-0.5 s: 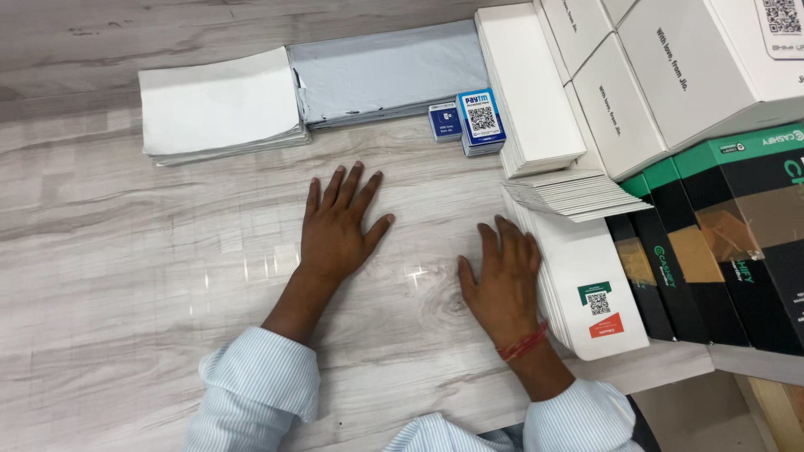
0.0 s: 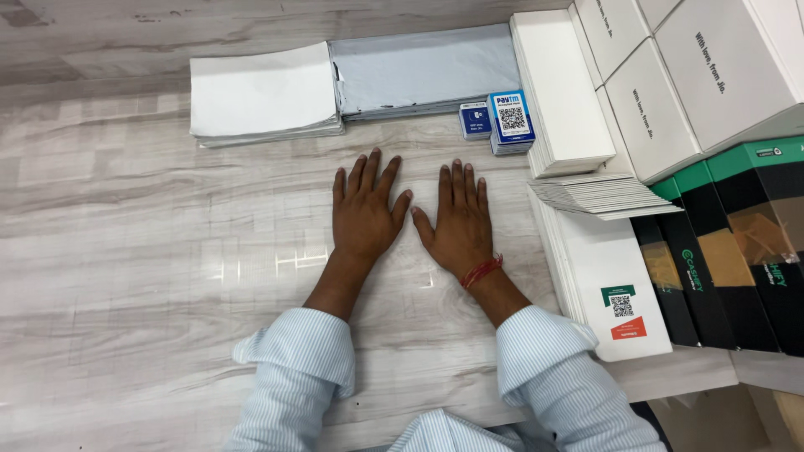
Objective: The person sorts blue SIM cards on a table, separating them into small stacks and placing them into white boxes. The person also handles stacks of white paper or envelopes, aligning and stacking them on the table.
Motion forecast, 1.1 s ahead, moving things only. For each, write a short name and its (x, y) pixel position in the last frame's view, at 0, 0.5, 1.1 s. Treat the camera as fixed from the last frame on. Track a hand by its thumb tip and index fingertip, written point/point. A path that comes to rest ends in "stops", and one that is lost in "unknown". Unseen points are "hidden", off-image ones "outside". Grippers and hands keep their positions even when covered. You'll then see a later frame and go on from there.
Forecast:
right hand: (416, 209)/(448, 168) (421, 195)/(445, 160) (421, 189)/(465, 146)

